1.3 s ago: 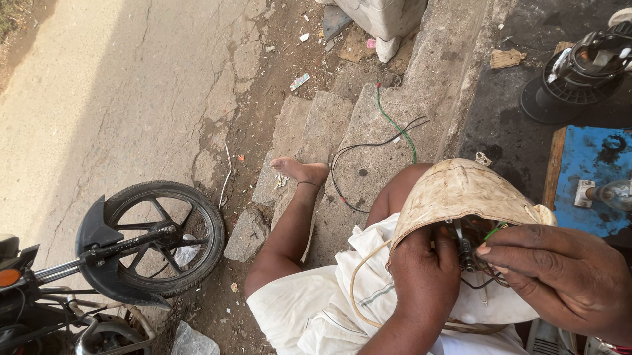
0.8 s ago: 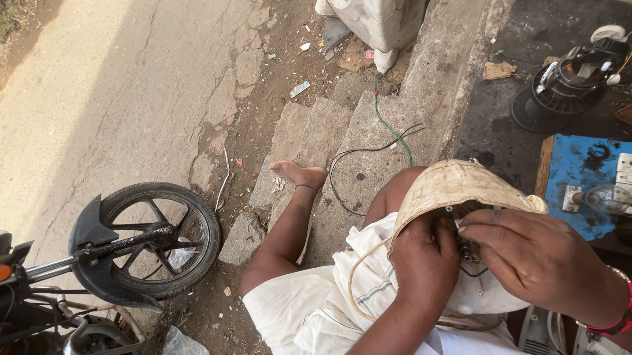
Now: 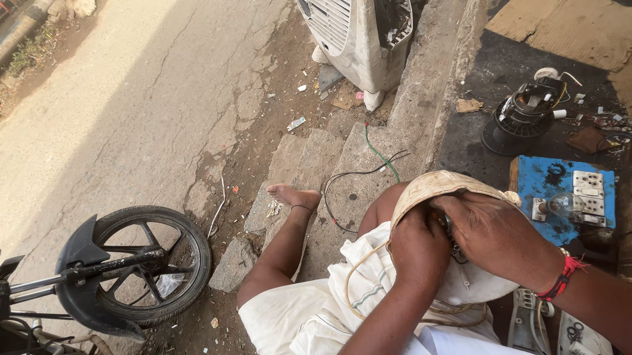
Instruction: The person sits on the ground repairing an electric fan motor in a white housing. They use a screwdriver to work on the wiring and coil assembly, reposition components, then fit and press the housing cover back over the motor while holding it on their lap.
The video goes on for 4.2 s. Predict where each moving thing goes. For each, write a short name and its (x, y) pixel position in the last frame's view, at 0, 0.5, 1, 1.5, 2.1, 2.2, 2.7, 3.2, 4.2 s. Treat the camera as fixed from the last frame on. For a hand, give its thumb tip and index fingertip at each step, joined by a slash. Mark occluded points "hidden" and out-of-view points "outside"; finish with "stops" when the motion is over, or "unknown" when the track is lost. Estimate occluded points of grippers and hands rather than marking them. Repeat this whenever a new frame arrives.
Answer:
left hand: (433, 216)/(432, 205) (426, 215)/(428, 206) (423, 213)/(426, 203) (423, 217)/(425, 205) (426, 222)/(429, 206) (428, 225)/(430, 209) (432, 232)/(434, 209) (429, 233)/(433, 213) (449, 224)/(448, 209)
right hand: (451, 223)/(435, 199) (450, 223)/(430, 197) (447, 221)/(428, 197) (443, 225)/(426, 203) (449, 223)/(432, 202) (452, 224)/(433, 202) (450, 225)/(435, 200) (448, 224)/(430, 196) (464, 218)/(451, 197)

